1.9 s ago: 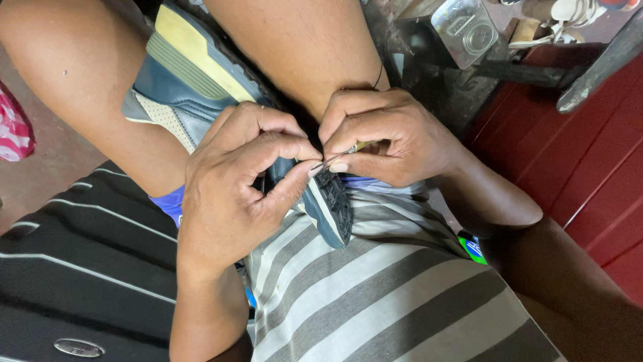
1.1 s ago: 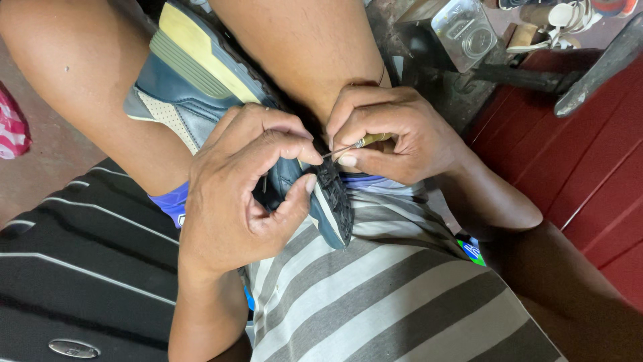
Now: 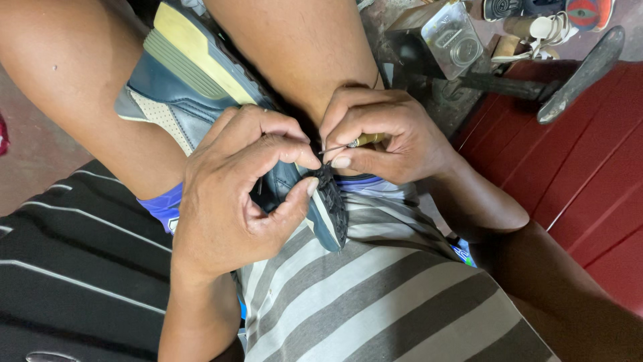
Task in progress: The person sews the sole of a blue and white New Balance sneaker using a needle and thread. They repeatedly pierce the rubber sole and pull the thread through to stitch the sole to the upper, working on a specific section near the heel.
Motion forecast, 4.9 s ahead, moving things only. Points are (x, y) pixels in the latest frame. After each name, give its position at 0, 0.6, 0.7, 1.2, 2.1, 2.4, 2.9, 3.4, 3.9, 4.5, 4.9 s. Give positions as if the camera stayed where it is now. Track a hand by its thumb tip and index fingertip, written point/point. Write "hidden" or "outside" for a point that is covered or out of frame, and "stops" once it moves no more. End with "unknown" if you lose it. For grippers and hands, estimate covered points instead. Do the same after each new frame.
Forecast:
wooden-handled stitching awl: (356, 143) (352, 144) (353, 143) (349, 138) (354, 133) (395, 100) (371, 97) (441, 8) (395, 121) (379, 105) (393, 104)
black thread: (325, 157) (323, 159) (323, 158) (330, 153) (312, 144) (343, 142) (323, 113) (351, 44) (351, 8) (361, 19) (365, 23)
left hand: (311, 184)/(309, 160) (318, 170)/(307, 153) (317, 166)/(306, 154) (311, 157)/(302, 152) (286, 144)/(283, 141) (275, 132)/(267, 100) (239, 92)/(248, 97) (243, 117)/(230, 103) (312, 135)/(304, 114) (323, 151)/(320, 123) (332, 159)/(328, 135)
right hand: (329, 164)/(333, 156) (328, 163)/(331, 154) (329, 163)/(329, 153) (347, 153)/(325, 149) (329, 159)/(318, 138) (373, 127)/(372, 128) (366, 138)/(339, 112) (417, 15)/(399, 22) (359, 140)/(364, 136) (357, 141)/(363, 134) (354, 142)/(361, 133)

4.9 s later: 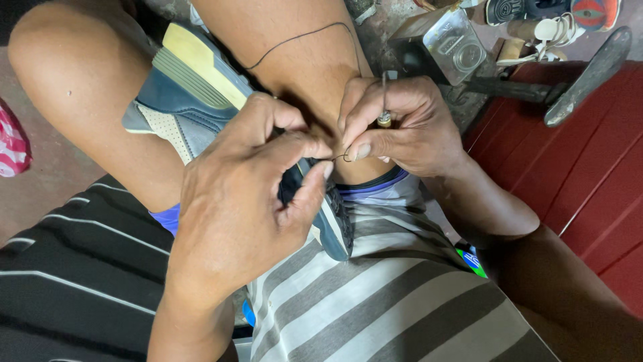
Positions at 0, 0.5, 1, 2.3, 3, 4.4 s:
wooden-handled stitching awl: (385, 117) (374, 108) (375, 117) (359, 113) (372, 111) (378, 123)
left hand: (324, 173)/(320, 149) (319, 177)/(311, 162) (314, 180)/(309, 164) (328, 171)/(322, 150) (307, 156)/(299, 143) (318, 171)/(309, 160)
right hand: (347, 154)/(354, 145) (352, 128)/(354, 133) (345, 144)/(347, 147) (335, 167)/(349, 146) (331, 140)/(339, 133) (363, 144)/(370, 147)

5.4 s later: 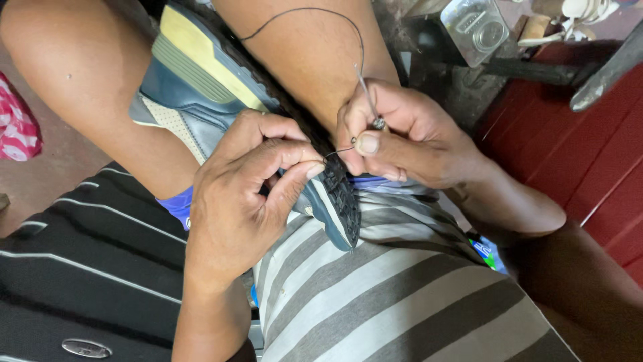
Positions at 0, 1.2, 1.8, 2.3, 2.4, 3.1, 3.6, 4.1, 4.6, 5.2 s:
wooden-handled stitching awl: (378, 122) (355, 140) (366, 129) (384, 132) (382, 136) (391, 116) (354, 145) (349, 146) stops
black thread: (360, 36) (353, 37) (356, 38) (352, 38) (348, 39) (355, 40) (348, 44) (346, 46) stops
left hand: (320, 165)/(313, 150) (315, 162)/(310, 150) (306, 174)/(305, 147) (315, 187)/(304, 155) (322, 186)/(306, 158) (310, 166)/(308, 155) (310, 168)/(307, 155) (309, 166)/(306, 155) (310, 165)/(303, 154) (305, 171)/(307, 158)
right hand: (361, 137)/(360, 143) (333, 163)/(339, 159) (345, 144)/(342, 146) (361, 148)/(361, 150) (360, 150)/(362, 154) (374, 126)/(374, 132) (333, 162)/(333, 157) (329, 166)/(331, 156) (326, 169)/(329, 167) (324, 168)/(328, 164)

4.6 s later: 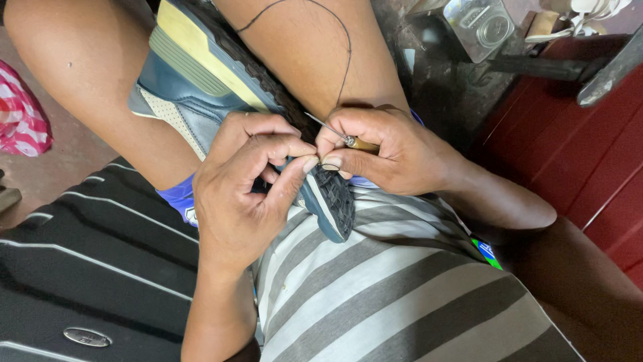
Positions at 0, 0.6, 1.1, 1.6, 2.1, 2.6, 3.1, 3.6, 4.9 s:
blue and white New Balance sneaker: (238, 119) (239, 117) (239, 118) (239, 117) (243, 121) (235, 126) (236, 133) (240, 123) (232, 120)
wooden-handled stitching awl: (350, 141) (350, 140) (350, 141) (352, 136) (366, 129) (510, 25) (432, 108) (397, 115) (353, 135)
black thread: (350, 42) (350, 43) (348, 44) (348, 40) (322, 36) (358, 101) (370, 138) (351, 107) (385, 80)
left hand: (312, 156)/(305, 145) (308, 163)/(309, 149) (306, 167)/(305, 155) (308, 162)/(300, 152) (269, 151)/(261, 140) (236, 175)/(242, 172) (259, 181)/(258, 163) (267, 172)/(263, 157) (251, 166)/(251, 145)
right hand: (329, 162)/(332, 160) (327, 161)/(331, 158) (327, 161)/(332, 162) (330, 154)/(329, 154) (338, 151)/(336, 149) (473, 26)/(465, 33) (411, 129)/(407, 122) (381, 140)/(366, 88) (327, 198)/(323, 135)

